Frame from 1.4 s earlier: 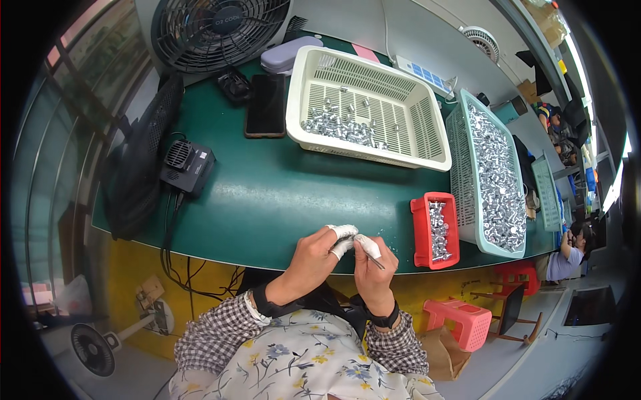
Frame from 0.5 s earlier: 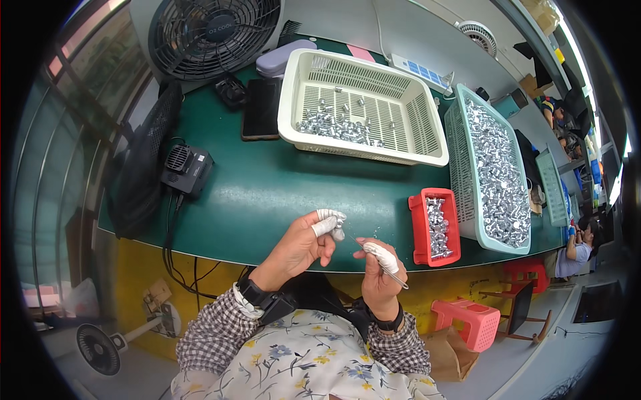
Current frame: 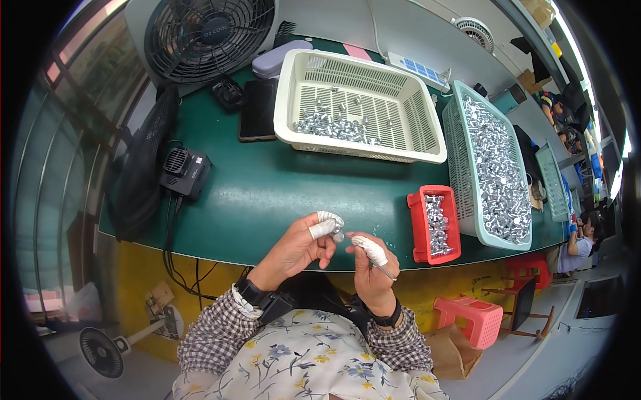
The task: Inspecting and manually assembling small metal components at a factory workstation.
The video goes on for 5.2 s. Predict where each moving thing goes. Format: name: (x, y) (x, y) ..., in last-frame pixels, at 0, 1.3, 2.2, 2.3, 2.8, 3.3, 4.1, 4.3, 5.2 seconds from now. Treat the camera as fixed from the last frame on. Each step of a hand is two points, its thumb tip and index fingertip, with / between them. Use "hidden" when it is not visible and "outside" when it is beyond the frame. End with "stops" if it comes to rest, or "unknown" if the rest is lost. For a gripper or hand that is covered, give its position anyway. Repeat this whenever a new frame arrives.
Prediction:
thin metal needle file: (372, 260) (379, 242) (435, 266) (436, 266) (441, 272) (429, 274) (435, 266) (437, 268) (458, 288)
small silver metal part: (338, 230) (343, 241) (361, 232) (364, 230) (385, 241) (390, 250) (370, 216) (368, 229) (407, 145)
left hand: (329, 220)/(340, 223) (344, 233)/(350, 238) (363, 235)/(362, 228) (364, 235)/(362, 228) (384, 237)/(388, 232) (388, 242)/(395, 243) (370, 223)/(369, 212) (367, 232)/(367, 223) (411, 154)/(412, 142)
right hand: (358, 245)/(355, 237) (369, 239)/(363, 240) (428, 261)/(420, 258) (429, 261)/(422, 258) (433, 267)/(426, 264) (420, 268)/(418, 262) (429, 259)/(423, 257) (430, 262)/(424, 259) (454, 283)/(447, 281)

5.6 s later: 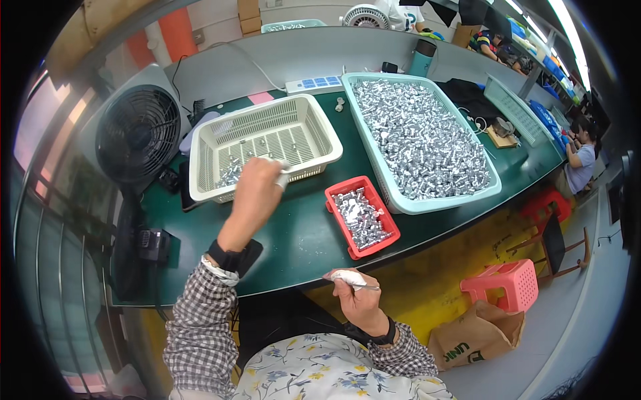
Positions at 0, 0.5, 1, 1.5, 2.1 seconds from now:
thin metal needle file: (350, 283) (358, 293) (374, 290) (371, 292) (278, 269)
small silver metal part: hidden hidden hidden (310, 213) (234, 250)
left hand: (285, 182)/(284, 173) (336, 210)/(338, 206) (348, 217)/(350, 215) (317, 218)/(315, 223) (229, 252)/(238, 245)
right hand: (335, 279)/(335, 277) (344, 288)/(341, 286) (362, 285)/(359, 282) (355, 289)/(353, 286) (263, 266)/(263, 265)

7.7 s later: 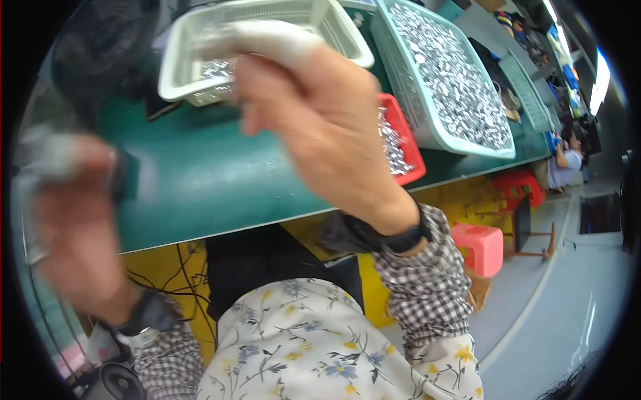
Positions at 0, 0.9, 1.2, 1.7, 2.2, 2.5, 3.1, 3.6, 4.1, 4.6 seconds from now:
thin metal needle file: (240, 48) (279, 144) (264, 147) (256, 151) (250, 158) (251, 169) (272, 167) (273, 180) (262, 188) (280, 188)
small silver metal part: hidden (219, 146) (221, 145) (226, 148) (225, 153) (228, 154) (238, 167) (241, 168) (236, 164) (241, 164)
right hand: (217, 75)/(202, 57) (268, 151)/(259, 141) (246, 149)/(241, 142) (241, 152)/(239, 142) (236, 159)/(234, 148) (236, 165)/(234, 156) (246, 170)/(248, 168) (248, 180)/(250, 174) (244, 177)/(243, 172) (255, 179)/(259, 176)

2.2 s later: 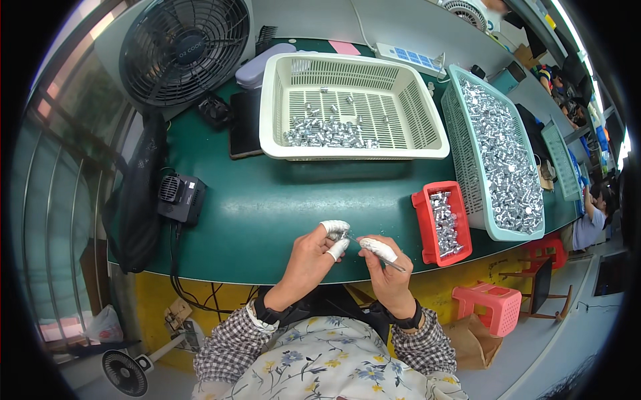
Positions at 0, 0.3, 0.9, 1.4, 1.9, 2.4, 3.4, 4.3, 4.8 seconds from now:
thin metal needle file: (377, 254) (377, 263) (391, 263) (385, 268) (383, 278) (391, 276) (399, 278) (413, 290) (425, 288)
small silver metal part: (343, 235) (349, 240) (357, 253) (360, 254) (357, 252) (367, 256) (375, 264) (366, 247) (364, 243)
left hand: (342, 246)/(344, 232) (347, 249)/(347, 235) (352, 261)/(355, 248) (350, 262)/(353, 250) (350, 262)/(355, 249) (360, 266)/(363, 252) (365, 272)/(369, 261) (365, 259)/(366, 239) (362, 250)/(364, 239)
right hand: (363, 251)/(364, 243) (362, 255)/(365, 251) (369, 260)/(370, 259) (365, 264)/(367, 260) (369, 267)/(368, 263) (372, 266)/(376, 265) (381, 272)/(380, 274) (398, 280)/(398, 273) (412, 278)/(413, 271)

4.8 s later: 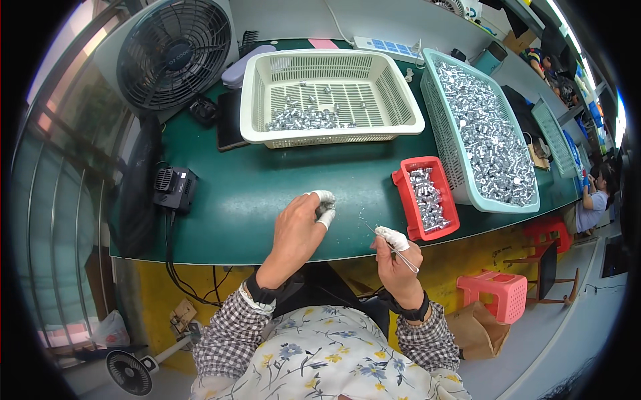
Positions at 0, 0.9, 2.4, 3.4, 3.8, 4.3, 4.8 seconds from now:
thin metal needle file: (392, 248) (409, 262) (367, 253) (402, 226) (409, 236) (414, 245) (418, 254)
small silver metal part: (327, 206) (324, 211) (333, 224) (362, 224) (335, 194) (325, 211) (345, 214)
left hand: (326, 213)/(327, 202) (323, 218)/(322, 211) (325, 218)/(336, 224) (360, 218)/(363, 227) (343, 202)/(344, 194) (327, 213)/(329, 202) (342, 215)/(348, 211)
right hand: (377, 237)/(378, 230) (392, 249)/(392, 242) (347, 247)/(350, 236) (378, 232)/(376, 229) (396, 231)/(393, 227) (401, 239)/(398, 235) (403, 247)/(400, 242)

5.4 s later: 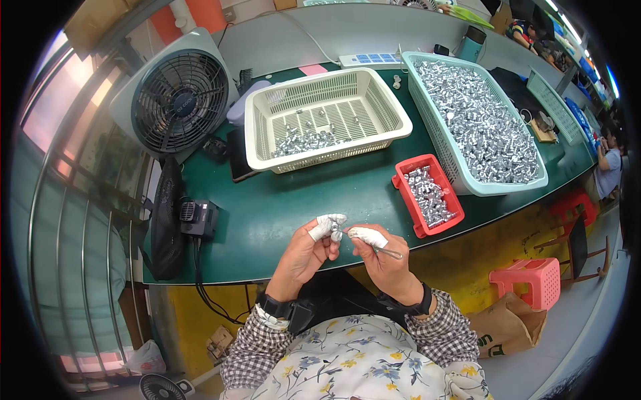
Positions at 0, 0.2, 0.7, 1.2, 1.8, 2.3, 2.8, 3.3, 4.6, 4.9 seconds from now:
thin metal needle file: (372, 246) (364, 246) (353, 249) (369, 236) (386, 220) (401, 224) (408, 233) (423, 246) (349, 294) (342, 266)
small silver metal part: (335, 229) (335, 230) (330, 229) (338, 231) (355, 227) (340, 208) (333, 219) (338, 221) (278, 261) (272, 241)
left hand: (327, 223)/(341, 220) (324, 225)/(339, 221) (320, 229)/(334, 223) (329, 230)/(341, 224) (347, 226)/(356, 223) (335, 212)/(340, 206) (331, 220)/(330, 212) (338, 225)/(339, 218) (282, 268)/(285, 255) (276, 247)/(277, 235)
right hand: (350, 242)/(353, 235) (345, 242)/(347, 235) (339, 245)/(340, 236) (348, 237)/(348, 232) (369, 223)/(364, 222) (392, 221)/(388, 220) (399, 230)/(395, 229) (409, 243)/(405, 241) (361, 310)/(361, 306) (350, 285)/(355, 285)

